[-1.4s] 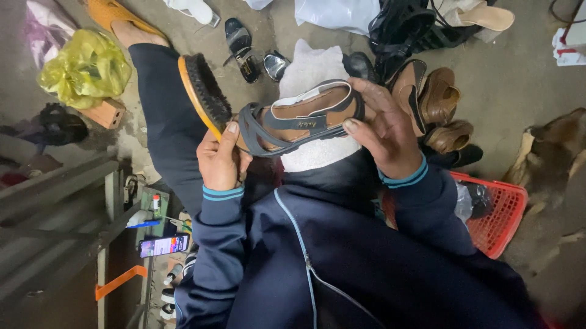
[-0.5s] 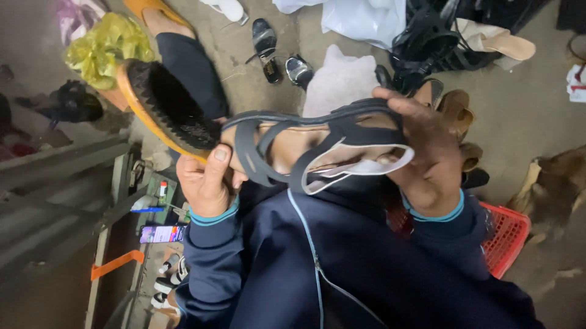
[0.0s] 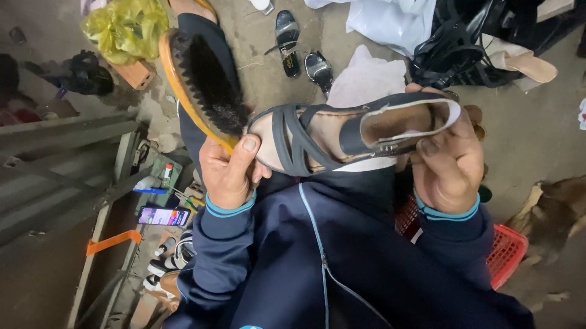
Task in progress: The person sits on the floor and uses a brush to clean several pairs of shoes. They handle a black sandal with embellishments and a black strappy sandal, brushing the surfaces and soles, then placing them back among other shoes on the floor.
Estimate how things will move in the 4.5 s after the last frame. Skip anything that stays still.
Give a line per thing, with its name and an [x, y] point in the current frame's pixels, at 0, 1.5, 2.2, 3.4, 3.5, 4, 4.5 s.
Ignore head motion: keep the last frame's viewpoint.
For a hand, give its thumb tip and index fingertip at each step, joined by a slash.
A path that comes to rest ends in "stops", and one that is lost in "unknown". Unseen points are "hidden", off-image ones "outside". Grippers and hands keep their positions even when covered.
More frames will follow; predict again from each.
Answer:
wooden shoe brush with black bristles: [203, 87] [307, 92] [260, 34] outside outside outside outside
black strappy sandal with brown insole: [348, 134] [368, 138] [353, 129] stops
black strappy sandal with brown insole: hidden hidden hidden [310, 22] [309, 25] outside outside
white plastic bag: [386, 22] [386, 22] [386, 22] outside outside outside outside
left hand: [254, 136]/[260, 153] [310, 131]/[305, 136] [272, 56]/[272, 70] [273, 14]/outside [273, 17]/[265, 1] [278, 17]/outside [282, 11]/outside
right hand: [424, 143]/[428, 93] [455, 117]/[430, 114] outside [308, 3]/outside [304, 4]/outside outside outside

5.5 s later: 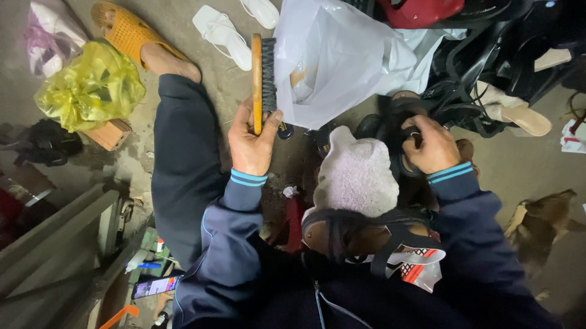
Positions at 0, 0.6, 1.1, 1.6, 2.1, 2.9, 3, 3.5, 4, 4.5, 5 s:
wooden shoe brush with black bristles: [263, 77] [258, 160] [176, 323] outside outside outside outside outside outside outside [305, 281]
black strappy sandal with brown insole: [405, 133] [444, 150] [303, 277] outside outside outside outside outside [371, 218] [373, 252] [330, 245]
white plastic bag: [330, 62] outside stops
left hand: [277, 115]/[264, 99] [305, 205]/[285, 206] outside outside outside outside outside outside outside outside [299, 316]/[289, 312]
right hand: [409, 140]/[405, 122] [444, 190]/[467, 166] outside outside outside outside/[355, 289] outside/[348, 304] outside [384, 242]/[331, 255] [433, 266]/[364, 241] [385, 265]/[342, 254]

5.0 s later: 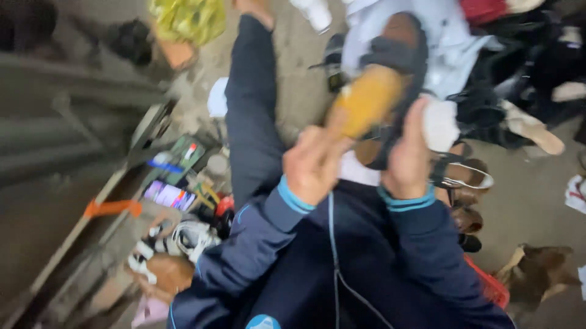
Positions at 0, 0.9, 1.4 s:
wooden shoe brush with black bristles: [368, 101] [344, 113] [316, 110]
black strappy sandal with brown insole: [394, 82] [339, 106] [330, 135]
left hand: [345, 149]/[344, 129] [316, 144]/[314, 119] [300, 141]/[292, 119]
right hand: [436, 99]/[398, 97] [365, 120]/[346, 117] [348, 138]/[337, 129]

